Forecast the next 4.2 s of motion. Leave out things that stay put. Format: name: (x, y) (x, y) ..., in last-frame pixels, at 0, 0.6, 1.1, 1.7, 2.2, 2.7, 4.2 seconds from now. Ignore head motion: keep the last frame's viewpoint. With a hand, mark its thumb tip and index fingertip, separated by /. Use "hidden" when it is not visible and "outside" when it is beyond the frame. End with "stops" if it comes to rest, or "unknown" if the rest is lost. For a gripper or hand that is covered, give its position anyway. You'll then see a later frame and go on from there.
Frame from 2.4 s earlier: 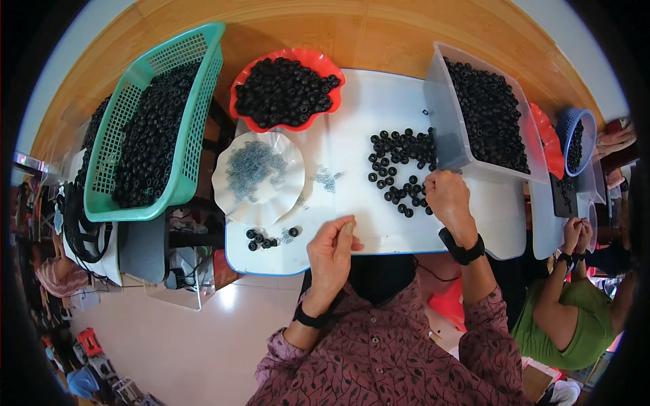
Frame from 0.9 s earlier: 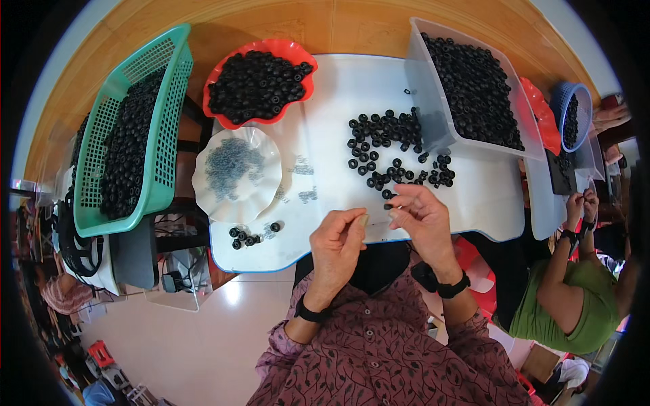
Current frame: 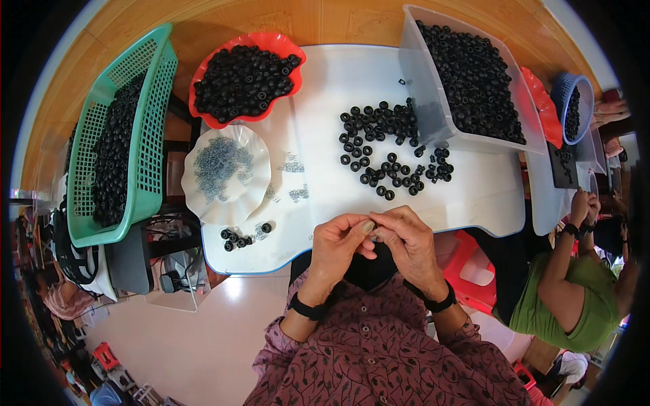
round black cord-lock bead: (381, 190) (376, 195) (372, 199) (357, 258) (294, 250) (298, 251) (340, 268)
left hand: (368, 223)/(372, 220) (379, 203)/(384, 188) (375, 206)/(371, 193) (357, 264)/(362, 253) (292, 257)/(293, 238) (292, 255)/(296, 238) (335, 267)/(341, 254)
right hand: (381, 230)/(375, 214) (395, 219)/(396, 207) (398, 218)/(397, 207) (384, 198)/(382, 189) (322, 241)/(319, 235) (328, 252)/(330, 245) (350, 261)/(352, 256)

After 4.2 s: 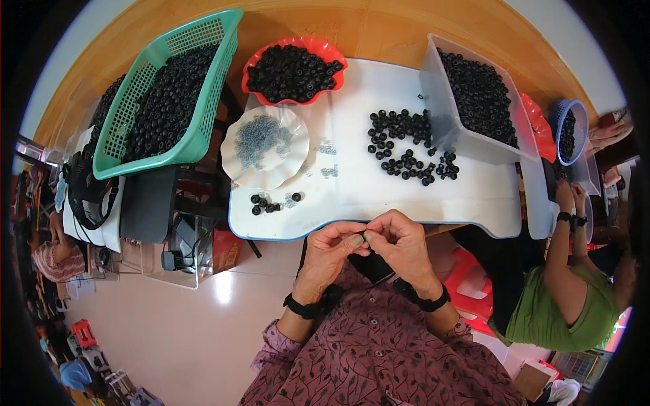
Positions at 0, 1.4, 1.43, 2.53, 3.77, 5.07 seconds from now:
round black cord-lock bead: (362, 236) (353, 229) (353, 229) (366, 225) (390, 242) (382, 244)
small black plastic plunger: hidden hidden hidden (381, 216) hidden (391, 245)
left hand: (357, 236)/(363, 225) (342, 229)/(350, 220) (342, 230)/(349, 220) (357, 225)/(366, 214) (377, 243)/(388, 229) unknown
right hand: (371, 232)/(373, 228) (388, 189)/(390, 188) (388, 189)/(389, 188) (388, 218)/(386, 206) unknown

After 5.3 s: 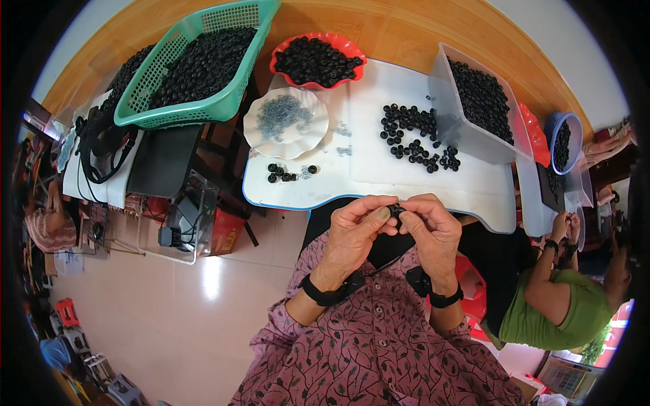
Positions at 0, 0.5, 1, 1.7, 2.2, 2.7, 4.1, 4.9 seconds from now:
round black cord-lock bead: (393, 210) (388, 210) (385, 209) (383, 208) (380, 210) hidden (368, 207) (375, 203)
small black plastic plunger: (401, 209) (395, 209) (392, 209) (392, 210) (386, 210) hidden hidden hidden
left hand: (384, 211)/(392, 198) (380, 211)/(385, 197) (376, 210)/(381, 198) (374, 208)/(381, 198) (373, 210)/(378, 201) (373, 213)/(377, 204) (359, 206)/(368, 197) (370, 210)/(375, 192)
right hand: (405, 215)/(404, 205) (399, 215)/(401, 206) (394, 215)/(394, 202) (394, 214)/(397, 204) (392, 214)/(393, 201) (384, 218)/(386, 205) (351, 221)/(366, 185) (366, 215)/(380, 184)

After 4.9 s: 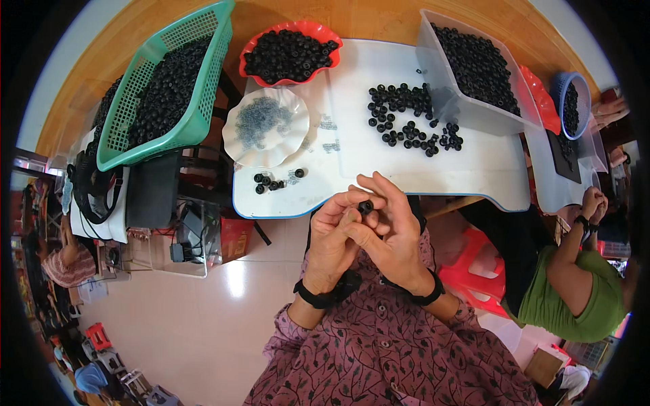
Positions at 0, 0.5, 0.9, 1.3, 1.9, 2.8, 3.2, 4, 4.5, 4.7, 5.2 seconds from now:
round black cord-lock bead: (365, 207) (367, 203) (368, 200) (352, 199) (312, 246) hidden hidden hidden hidden hidden hidden
small black plastic plunger: hidden hidden (384, 178) (402, 151) hidden hidden hidden hidden hidden hidden hidden
left hand: (360, 216)/(364, 194) (356, 210)/(364, 197) (359, 195)/(369, 189) (343, 192)/(356, 184) (293, 244)/(261, 167) (118, 359)/(120, 347) (90, 308)/(85, 288) (77, 292)/(71, 270) (79, 293)/(72, 267) (72, 302)/(65, 277) (53, 305)/(51, 282)
right hand: (355, 222)/(369, 184) (371, 219)/(368, 205) (391, 182)/(390, 177) (404, 154)/(409, 147) (603, 267)/(608, 262) (600, 298)/(604, 295) (588, 260)/(592, 258) (575, 232)/(578, 231) (571, 203)/(573, 202) (561, 196)/(563, 193) (537, 204)/(538, 203)

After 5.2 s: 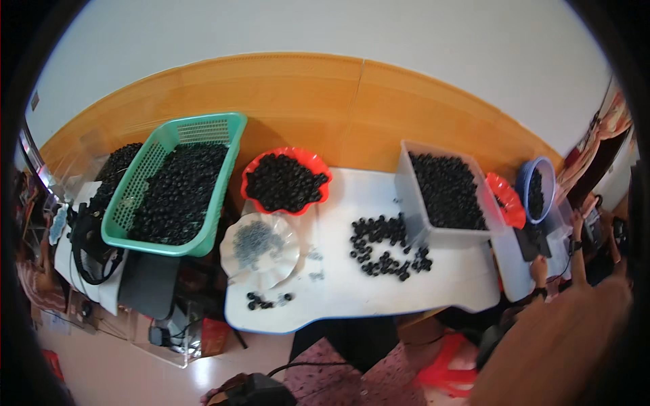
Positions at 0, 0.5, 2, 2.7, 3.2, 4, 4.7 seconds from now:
round black cord-lock bead: hidden hidden (274, 354) (298, 328) (329, 329) (348, 331) (352, 324)
left hand: (63, 354)/(70, 340) (80, 380)/(85, 367) (254, 359)/(278, 331) (289, 330)/(296, 313) (321, 329)/(329, 318) (344, 330)/(349, 321) (347, 321)/(356, 315)
right hand: (508, 298)/(509, 296) (530, 288)/(532, 286) (573, 339)/(576, 336) (490, 332)/(486, 327) (364, 335)/(362, 326) (359, 332)/(359, 327) (416, 277)/(414, 274)

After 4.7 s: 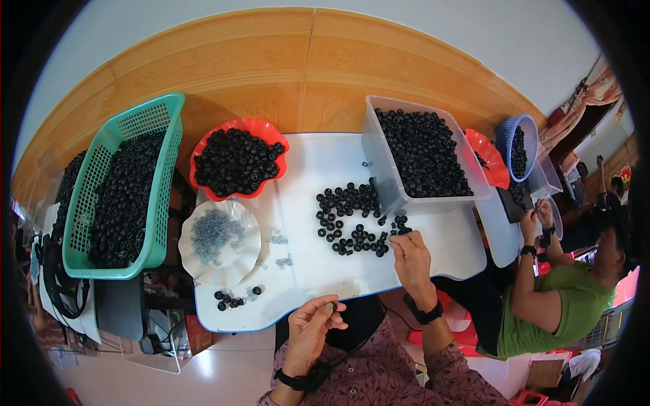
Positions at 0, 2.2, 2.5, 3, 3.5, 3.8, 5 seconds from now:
small black plastic plunger: hidden (345, 298) (343, 304) (342, 305) (341, 308) stops
left hand: (327, 305)/(336, 296) (323, 309)/(330, 297) (323, 310)/(331, 299) (322, 312)/(331, 301) (322, 313)/(328, 301) stops
right hand: (396, 244)/(394, 241) (351, 301)/(346, 291) (347, 307)/(341, 297) (345, 309)/(340, 299) (341, 312)/(340, 302) (339, 313)/(339, 303) (335, 314)/(337, 305)

